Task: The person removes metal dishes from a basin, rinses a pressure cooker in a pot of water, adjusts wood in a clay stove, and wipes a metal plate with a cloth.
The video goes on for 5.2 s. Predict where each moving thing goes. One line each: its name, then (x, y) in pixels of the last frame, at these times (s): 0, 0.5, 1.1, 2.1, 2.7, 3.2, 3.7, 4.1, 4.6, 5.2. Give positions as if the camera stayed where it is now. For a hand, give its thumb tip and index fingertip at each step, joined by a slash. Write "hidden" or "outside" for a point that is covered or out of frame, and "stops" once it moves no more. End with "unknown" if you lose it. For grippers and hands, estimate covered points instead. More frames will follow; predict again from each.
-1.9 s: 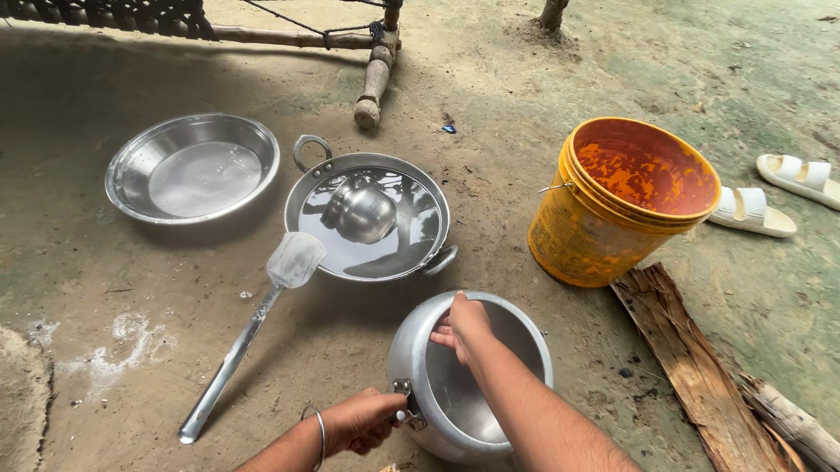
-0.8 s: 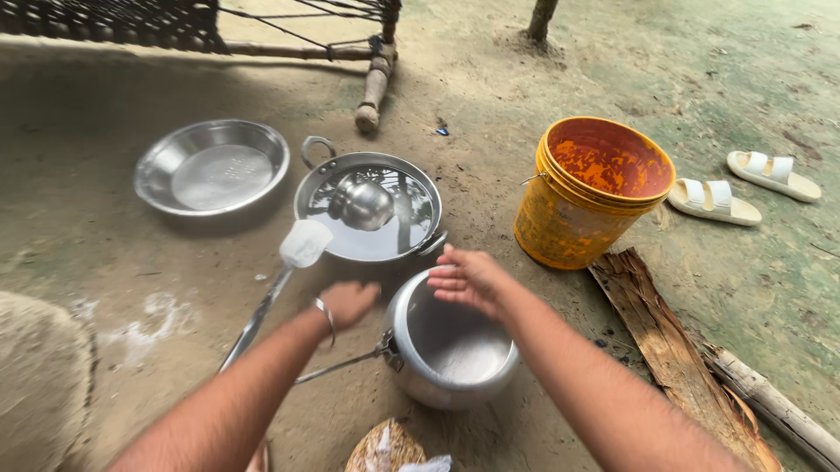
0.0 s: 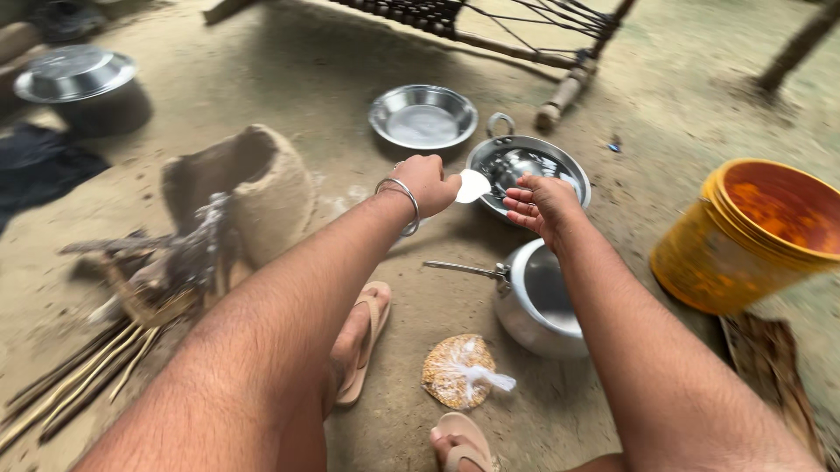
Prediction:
left hand: (457, 179)/(437, 179) (368, 130)/(353, 132) (103, 206)/(100, 218) outside outside outside outside outside outside outside
right hand: (523, 177)/(519, 183) (478, 137)/(473, 143) (335, 136)/(333, 143) outside outside outside outside outside outside outside

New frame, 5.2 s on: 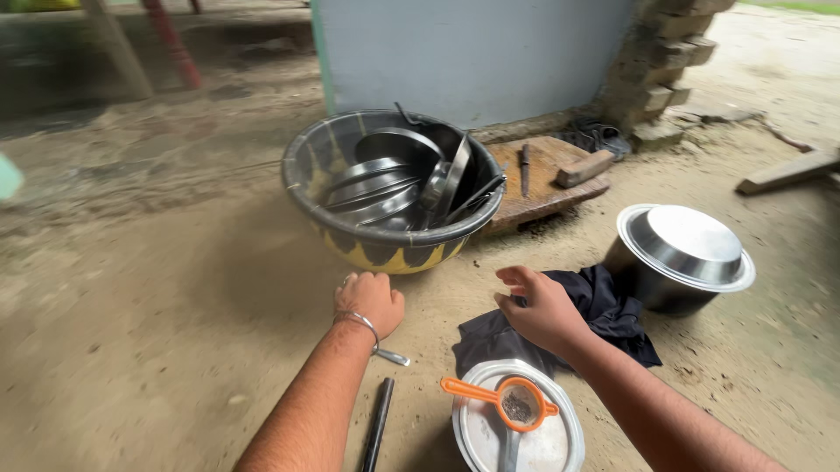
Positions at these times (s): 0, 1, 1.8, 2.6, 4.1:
round steel plate: (451, 180) (451, 180) (451, 180) (464, 148) outside
left hand: (393, 294)/(383, 291) (364, 206)/(356, 201) (423, 195)/(415, 190) (449, 123)/(451, 125) outside
right hand: (499, 299)/(502, 274) (435, 212)/(444, 186) (427, 226)/(430, 215) (449, 225)/(448, 219) outside

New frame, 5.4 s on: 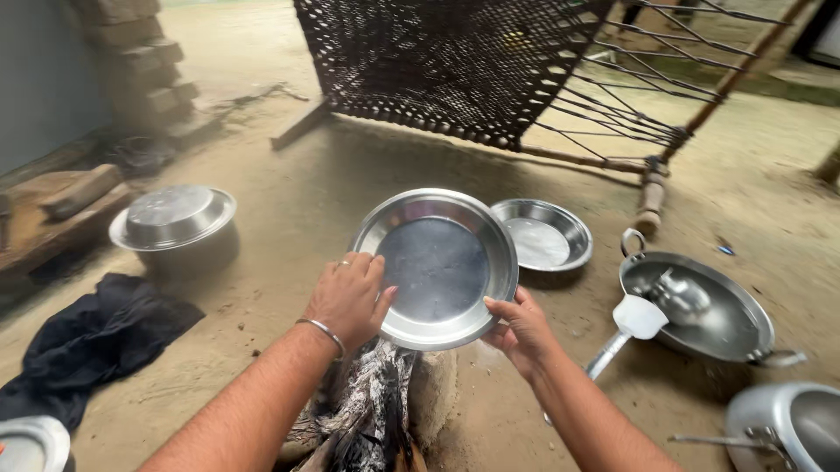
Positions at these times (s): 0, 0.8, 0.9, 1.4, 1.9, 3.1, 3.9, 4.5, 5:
round steel plate: (434, 269) (402, 256) (386, 248) (278, 225) (275, 197) (122, 249) (151, 257) (107, 239) (61, 249)
dark cloth: (98, 344) (98, 344) (98, 344) (98, 344) (98, 344) (110, 360) (129, 356) (84, 338) (55, 331)
left hand: (393, 290)/(376, 258) (303, 304)/(293, 288) (295, 309)/(281, 289) (195, 326)/(174, 315) (142, 303)/(146, 319) (76, 338)/(81, 342) (84, 332)/(105, 330) (65, 304)/(87, 297) (112, 299)/(129, 288)
right hand: (488, 300)/(495, 282) (444, 297)/(452, 282) (427, 289)/(439, 270) (330, 262)/(343, 236) (318, 236)/(332, 206) (128, 287)/(150, 259) (155, 294)/(174, 273) (106, 278)/(128, 250) (92, 285)/(92, 272)

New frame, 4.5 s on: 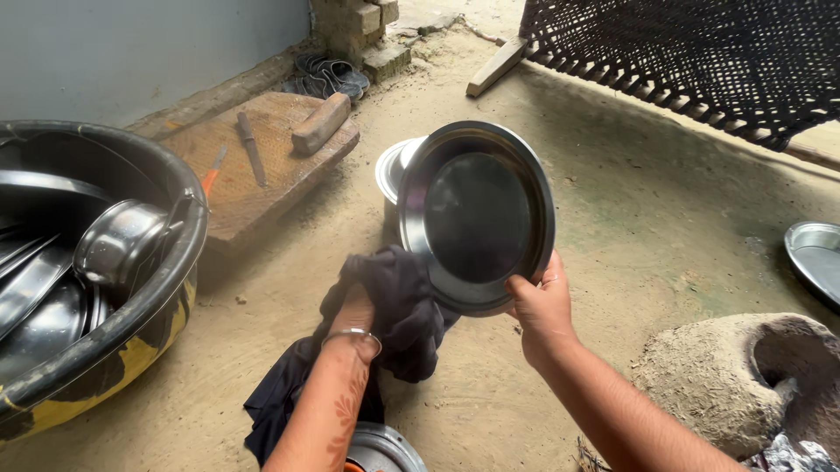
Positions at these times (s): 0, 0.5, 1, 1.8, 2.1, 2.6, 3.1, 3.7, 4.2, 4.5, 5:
round steel plate: (476, 218) (434, 224) (446, 209) (445, 210) (429, 225) (439, 203) (477, 198) (544, 233) (681, 285) (794, 304) outside
dark cloth: (387, 315) (396, 313) (372, 285) (379, 259) (410, 299) (372, 242) (376, 319) (384, 330) stops
left hand: (383, 276)/(397, 270) (485, 297)/(490, 282) (438, 270)/(433, 256) (425, 256)/(419, 255) (476, 328)/(483, 292) (407, 240)/(404, 250) (413, 335)/(403, 347) (415, 249)/(411, 237) (565, 284)/(538, 260) (673, 302)/(636, 275) outside/(808, 316)
right hand: (504, 277)/(517, 241) (496, 285)/(486, 265) (502, 276)/(493, 245) (493, 275)/(488, 257) (495, 287)/(481, 270) (492, 283)/(484, 256) (527, 279)/(524, 242) (610, 311)/(607, 280) (759, 372)/(741, 337) outside outside

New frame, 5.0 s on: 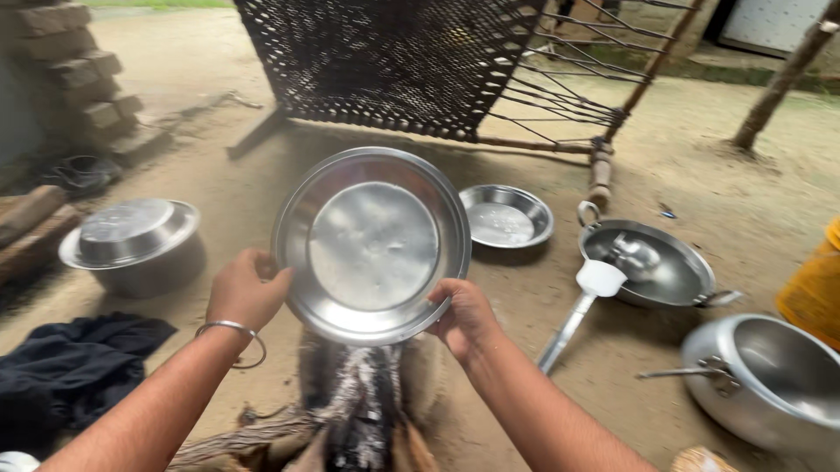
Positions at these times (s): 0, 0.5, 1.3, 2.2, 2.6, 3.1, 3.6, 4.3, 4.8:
round steel plate: (371, 246) (523, 272) (532, 437) (558, 397) (567, 397) (521, 397) (530, 401) (576, 382) (644, 360)
left hand: (290, 270)/(267, 259) (442, 285)/(422, 276) (469, 450)/(451, 439) (483, 395)/(482, 401) (491, 383)/(488, 383) (458, 389)/(454, 395) (466, 417)/(466, 426) (521, 416)/(502, 420) (579, 396)/(548, 391)
right hand: (434, 293)/(429, 280) (584, 324)/(580, 318) outside (621, 448)/(610, 439) (628, 452)/(618, 439) (578, 442)/(570, 432) (592, 431)/(586, 426) (643, 397)/(633, 395) (727, 385)/(694, 372)

